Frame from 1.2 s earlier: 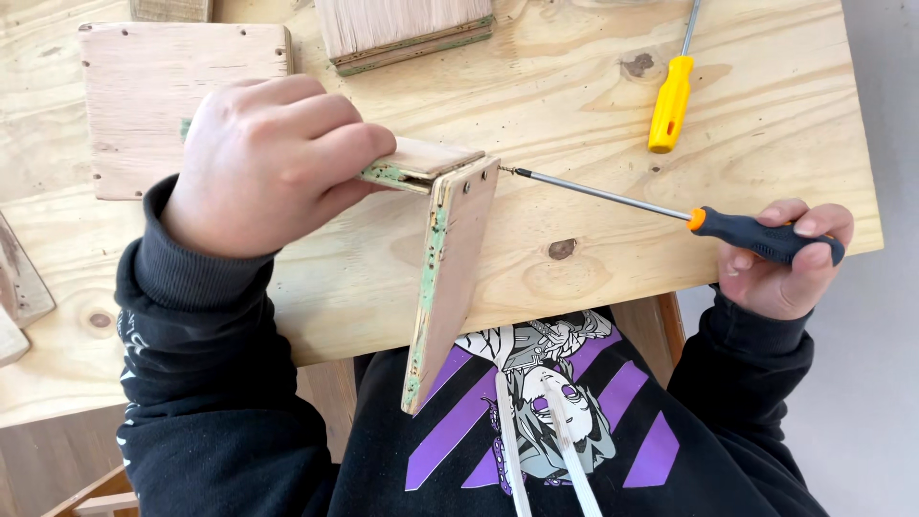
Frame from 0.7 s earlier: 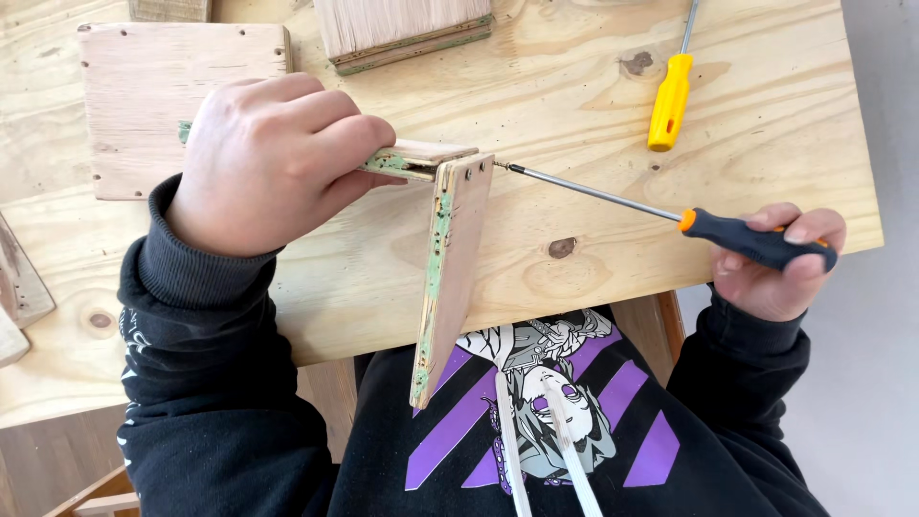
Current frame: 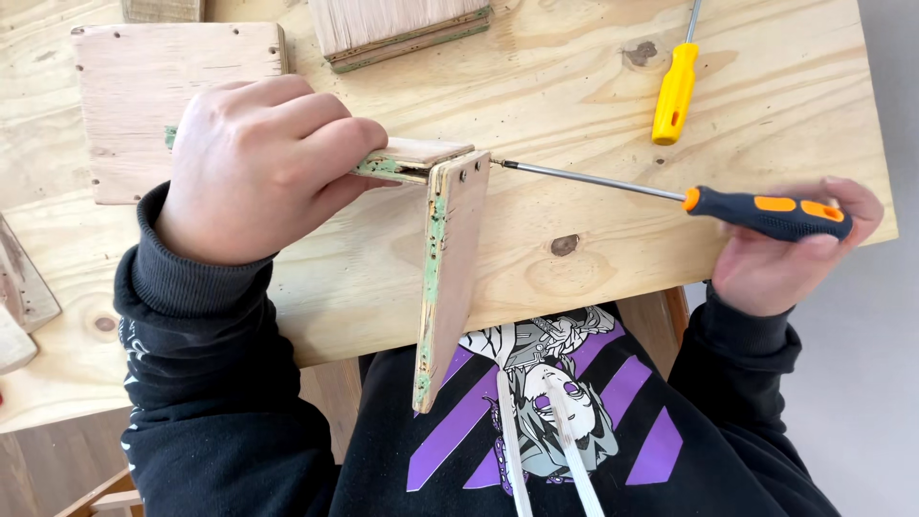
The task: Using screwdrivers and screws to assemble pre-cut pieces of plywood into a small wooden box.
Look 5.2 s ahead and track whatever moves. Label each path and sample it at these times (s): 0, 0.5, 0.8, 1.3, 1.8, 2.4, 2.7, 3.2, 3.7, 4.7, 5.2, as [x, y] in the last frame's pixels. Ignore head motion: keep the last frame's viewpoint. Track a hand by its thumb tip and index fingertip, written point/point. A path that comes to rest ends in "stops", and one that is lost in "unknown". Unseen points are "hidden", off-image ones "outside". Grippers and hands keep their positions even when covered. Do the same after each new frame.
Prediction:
dark blue and orange screwdriver: [699, 201] [687, 205] [684, 197] [683, 202] [668, 200] [672, 201] [669, 202] [662, 191] [665, 192] [659, 207] [663, 201]
L-shaped plywood assembly: [438, 210] [437, 207] [434, 205] [435, 204] [432, 198] [432, 199] [434, 199] [431, 193] stops
left hand: [389, 153]/[359, 148] [388, 153]/[351, 141] [389, 152]/[350, 136] [394, 159]/[348, 141] [386, 156]/[348, 135] [388, 154]/[345, 136] [390, 157]/[352, 134] stops
right hand: [841, 228]/[854, 181] [806, 227]/[825, 191] [794, 231]/[806, 189] [770, 232]/[806, 196] [761, 232]/[796, 197] [766, 226]/[800, 192] [768, 235]/[791, 204] [779, 236]/[798, 190] [767, 237]/[787, 192] [756, 250]/[763, 209] [769, 248]/[772, 209]

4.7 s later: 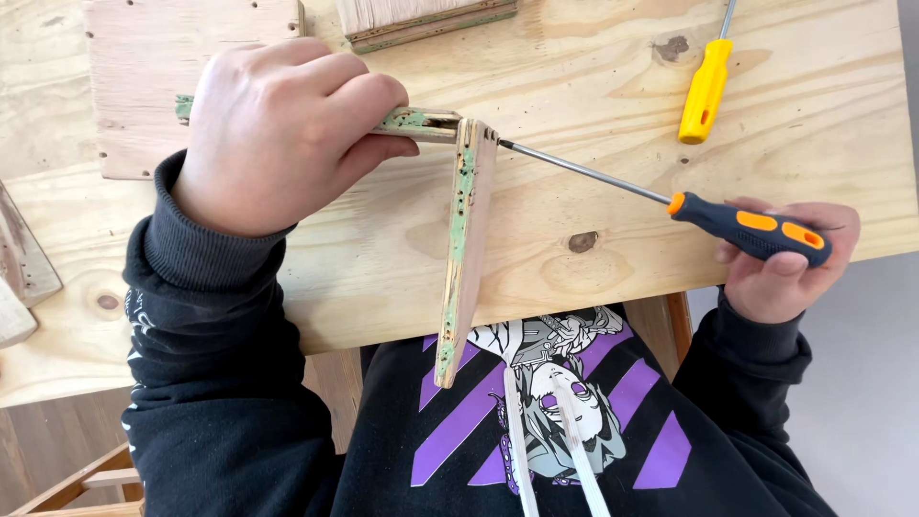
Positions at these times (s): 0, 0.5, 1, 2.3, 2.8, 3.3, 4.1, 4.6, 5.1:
dark blue and orange screwdriver: [684, 205] [687, 200] [772, 189] [754, 180] [764, 176] [760, 173] [772, 166] [782, 171] [778, 172]
L-shaped plywood assembly: [462, 175] [465, 174] [493, 142] [482, 127] stops
plain square plywood panel: [425, 13] [425, 13] [425, 13] outside outside [157, 87] [321, 155] [329, 285] [319, 285]
left hand: [413, 131]/[368, 109] [417, 132]/[374, 108] [453, 102]/[422, 71] outside outside [25, 65]/[15, 52] [185, 117]/[205, 75] [324, 278]/[238, 242] [331, 269]/[250, 184]
right hand: [785, 254]/[792, 213] [798, 252]/[799, 212] [890, 256]/[863, 215] [883, 248]/[871, 214] [890, 246]/[871, 214] [888, 239]/[869, 213] [886, 238]/[872, 199] [843, 231]/[790, 209] unknown

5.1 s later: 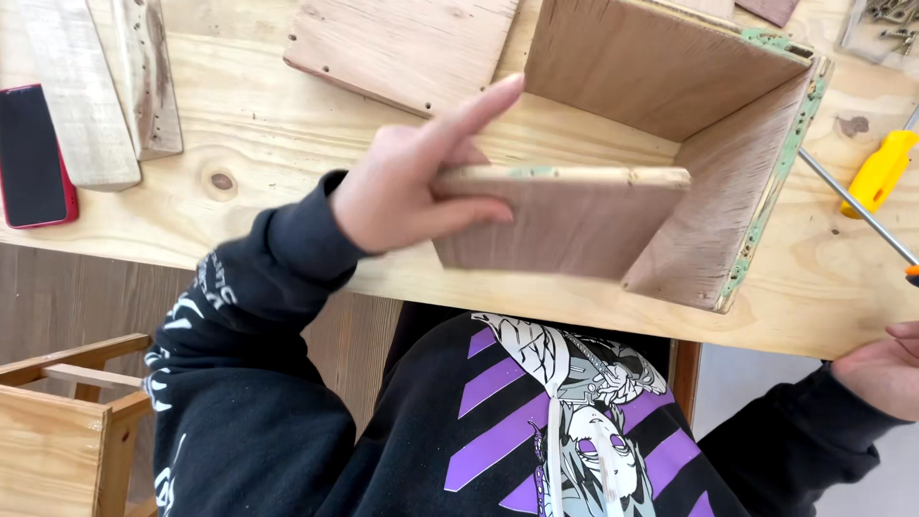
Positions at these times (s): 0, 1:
plain square plywood panel: [557, 218] [528, 258]
left hand: [513, 216]/[512, 101] [520, 299]/[557, 280]

